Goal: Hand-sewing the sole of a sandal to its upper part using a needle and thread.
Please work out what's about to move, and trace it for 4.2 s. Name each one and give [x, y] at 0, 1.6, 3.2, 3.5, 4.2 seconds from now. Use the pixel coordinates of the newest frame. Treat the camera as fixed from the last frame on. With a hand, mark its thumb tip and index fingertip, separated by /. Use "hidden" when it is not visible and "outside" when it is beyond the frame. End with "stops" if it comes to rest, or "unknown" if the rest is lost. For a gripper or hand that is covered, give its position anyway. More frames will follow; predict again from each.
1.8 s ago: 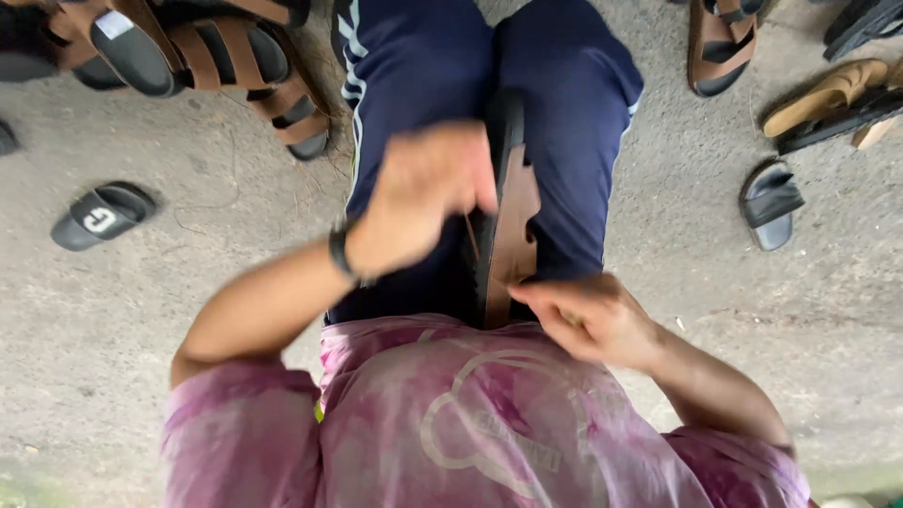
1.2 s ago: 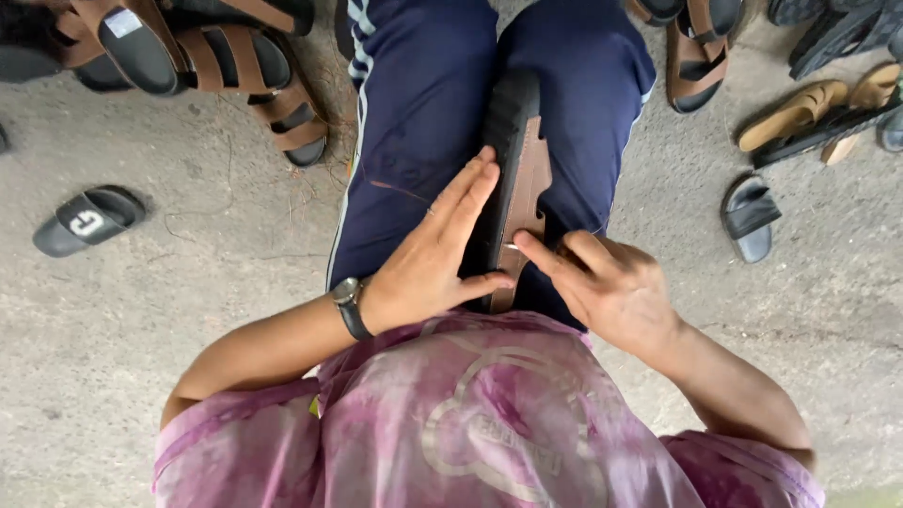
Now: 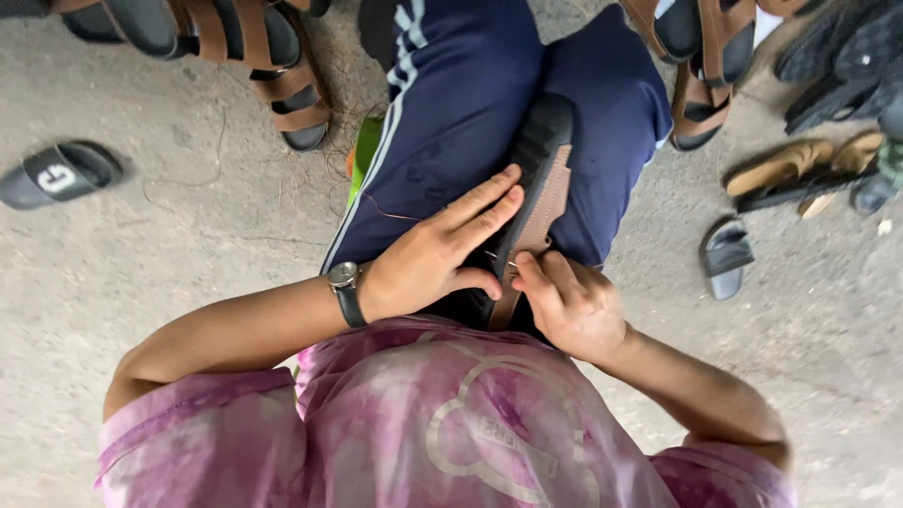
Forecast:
sewing awl needle: [508, 262] [547, 284] [529, 256] [636, 272] [780, 275]
brown thread: [398, 216] [606, 246] [493, 253] [576, 267] [576, 256]
left hand: [501, 299]/[520, 190] [513, 281]/[482, 290] [486, 278]/[508, 287] [521, 267]/[543, 246] [514, 296]/[495, 223]
right hand: [519, 282]/[524, 257] [537, 328]/[584, 255] [531, 274]/[544, 252] [622, 288]/[582, 260] [795, 272]/[783, 268]

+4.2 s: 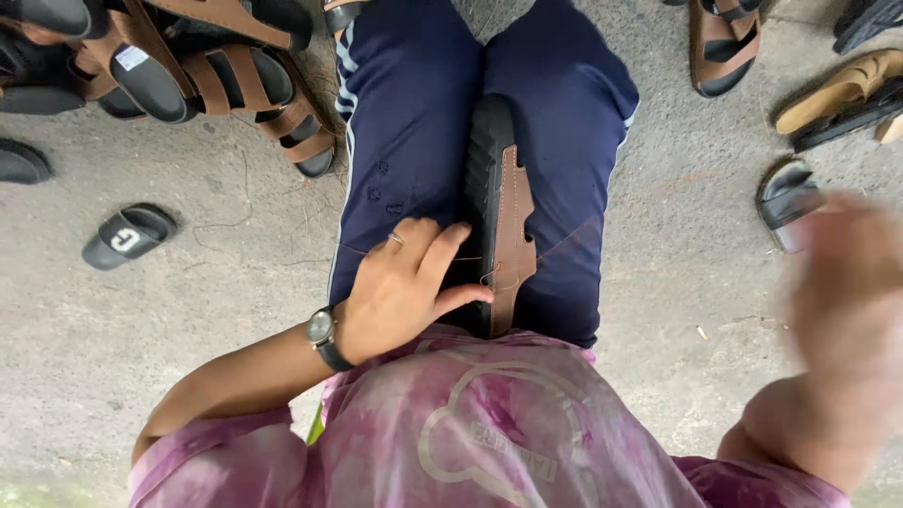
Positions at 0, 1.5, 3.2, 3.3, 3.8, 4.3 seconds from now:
sewing awl needle: [793, 236] [515, 247] hidden [531, 271] [531, 270] [516, 242]
brown thread: [550, 250] [397, 187] [551, 245] [587, 222] [445, 182] [389, 178]
left hand: [494, 299]/[460, 229] [485, 277]/[480, 194] [491, 288]/[451, 253] [477, 273]/[455, 286] [387, 37]/[381, 96] [490, 269]/[485, 187]
right hand: [810, 229]/[797, 226] [586, 248]/[513, 239] [647, 283]/[657, 232] [538, 314]/[553, 239] [537, 261]/[522, 244] [567, 244]/[514, 233]

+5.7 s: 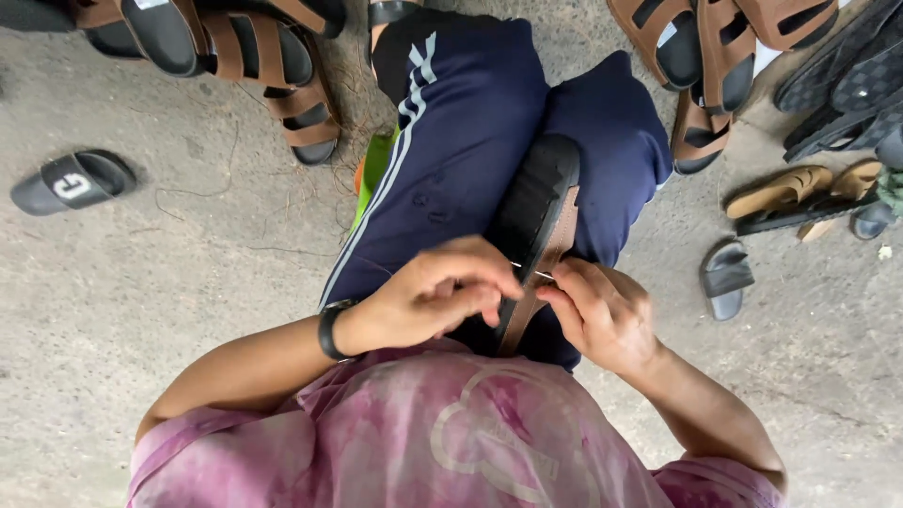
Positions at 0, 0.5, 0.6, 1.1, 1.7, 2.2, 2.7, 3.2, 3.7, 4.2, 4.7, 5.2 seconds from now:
sewing awl needle: [540, 274] [561, 314] [555, 292] [561, 300] [570, 310] [555, 267] [549, 267] [646, 288] [616, 280] [586, 271] [557, 263] [544, 252]
brown thread: [501, 271] [579, 278] [571, 280] [579, 266] [528, 210] [443, 198] [516, 271] [576, 274] [592, 286] [560, 266] [528, 246] [451, 178]
left hand: [498, 286]/[510, 288] [534, 291]/[552, 289] [531, 299]/[535, 299] [526, 318]/[495, 257] [540, 84]/[522, 130] [526, 286]/[542, 211] [526, 299]/[493, 281] [538, 275]/[550, 254] [541, 324]/[520, 304] [581, 234]/[592, 267] [520, 216]/[540, 161] [541, 271]/[551, 206]
right hand: [543, 286]/[555, 264] [616, 310]/[576, 301] [602, 303]/[572, 295] [650, 335]/[699, 281] [561, 294]/[559, 269] [598, 274]/[558, 257] [551, 283]/[561, 259] [654, 295]/[605, 263] [797, 333]/[759, 347] [576, 314]/[569, 299] [595, 267]/[567, 253] [568, 268]/[552, 244]

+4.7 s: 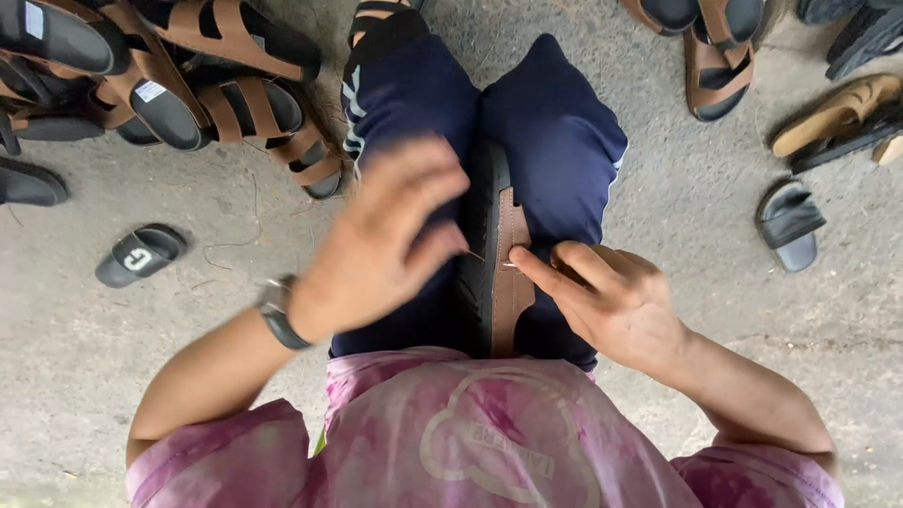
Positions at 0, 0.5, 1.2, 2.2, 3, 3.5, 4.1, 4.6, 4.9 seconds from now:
brown sandal with black sole: [499, 247] [501, 242] [501, 238] [502, 266] [503, 244] [501, 236] [495, 235] [500, 242] [510, 251]
sewing awl needle: [514, 265] [505, 254] [584, 276] hidden [520, 253] [508, 249] [514, 253] [523, 292] [531, 289]
brown thread: [476, 255] [385, 204] [518, 270] hidden [390, 196] [390, 196] [492, 252] [394, 251] [561, 235]
left hand: [451, 231]/[454, 175] [498, 277]/[489, 212] [502, 274]/[490, 253] [472, 222]/[517, 246] [492, 275]/[487, 215] [493, 265]/[478, 198] [487, 263]/[479, 248] [501, 293]/[502, 291] [506, 292]/[475, 241]
right hand: [559, 262]/[519, 255] [534, 266]/[511, 245] [605, 276]/[554, 249] [552, 296]/[537, 281] [555, 250]/[517, 240] [527, 262]/[521, 244] [549, 268]/[520, 246] [575, 300]/[556, 284] [690, 261]/[700, 227]

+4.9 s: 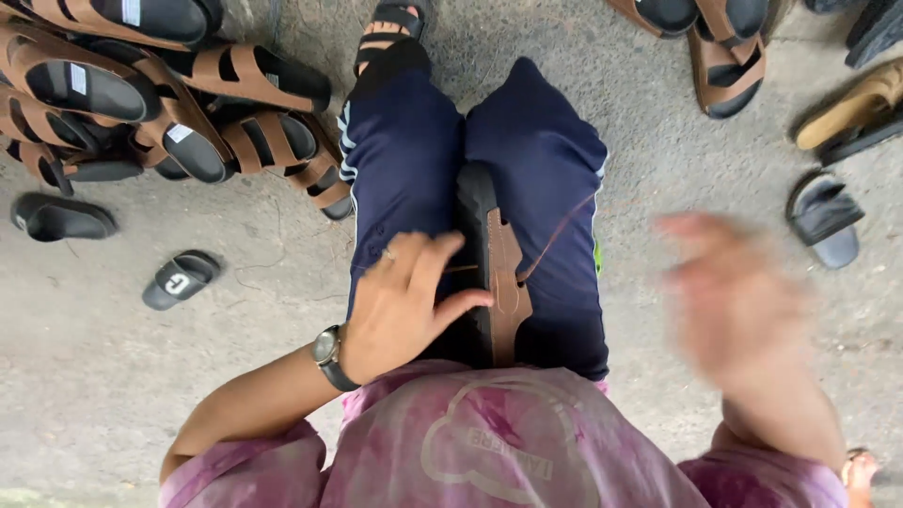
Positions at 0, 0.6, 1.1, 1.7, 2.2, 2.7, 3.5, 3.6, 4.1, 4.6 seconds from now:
brown sandal with black sole: [495, 262] [492, 251] [490, 253] [469, 239] [475, 212] [481, 251] [475, 235] [475, 238] [473, 232] [464, 215]
sewing awl needle: [519, 298] [535, 290] [503, 247] [509, 247] [602, 220] [574, 244] [535, 279] [518, 245] [493, 223] [502, 225]
brown thread: [550, 243] [454, 205] [371, 212] [430, 261] [520, 233] [539, 243] [431, 173] [418, 170] [450, 104] [431, 90]
left hand: [494, 302]/[460, 254] [405, 67]/[399, 135] [479, 273]/[469, 220] [457, 293]/[440, 299] [485, 246]/[489, 233] [483, 293]/[479, 296] [368, 26]/[378, 112] [342, 55]/[329, 94] [472, 246]/[457, 187] [443, 253]/[440, 264]
right hand: [673, 264]/[679, 229] [540, 264]/[518, 262] [548, 245]/[503, 238] [517, 261]/[516, 233] [608, 247]/[541, 230] [776, 196]/[776, 189] [518, 252]/[504, 238] [527, 250]/[505, 222] [545, 229]/[484, 208] [511, 238]/[521, 219]

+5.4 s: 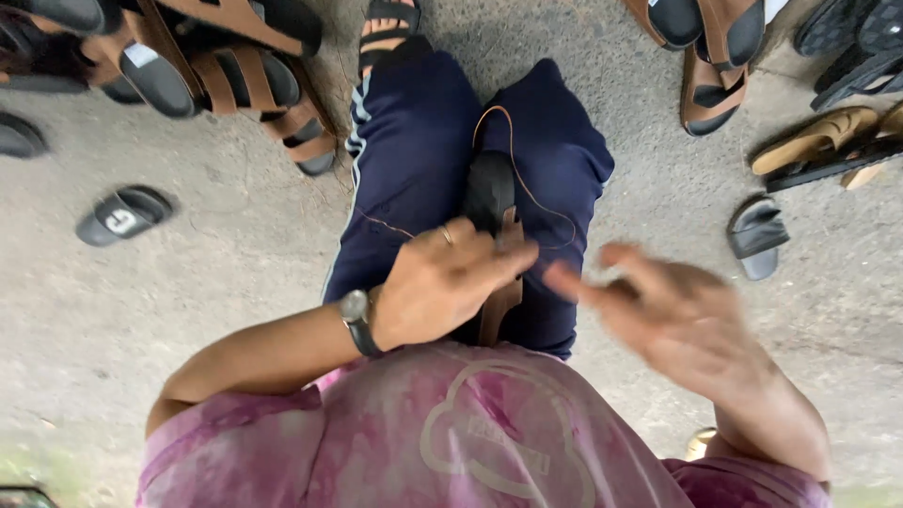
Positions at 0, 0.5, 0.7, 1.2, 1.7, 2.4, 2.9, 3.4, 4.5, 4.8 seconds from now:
brown sandal with black sole: [497, 226] [500, 244] [504, 250] [479, 259] [484, 253] [489, 238] [483, 243] [491, 235] [495, 231] [497, 242]
sewing awl needle: [593, 289] [545, 267] [527, 258] [509, 270] hidden hidden [499, 227] [501, 221] [530, 284] hidden
brown thread: [536, 205] [553, 212] [543, 199] [520, 193] [542, 277] [459, 160] [455, 216] [455, 216] [546, 229] [561, 249]
left hand: [497, 254]/[528, 241] [507, 284]/[493, 279] [502, 279]/[492, 289] [466, 284]/[462, 288] [478, 308]/[471, 257] outside/[433, 77] [474, 252]/[475, 190] [489, 247]/[490, 186] [500, 250]/[524, 244] [486, 279]/[484, 275]
right hand: [602, 276]/[557, 258] [759, 257]/[745, 243] [561, 273]/[541, 260] [546, 280]/[537, 267] unknown

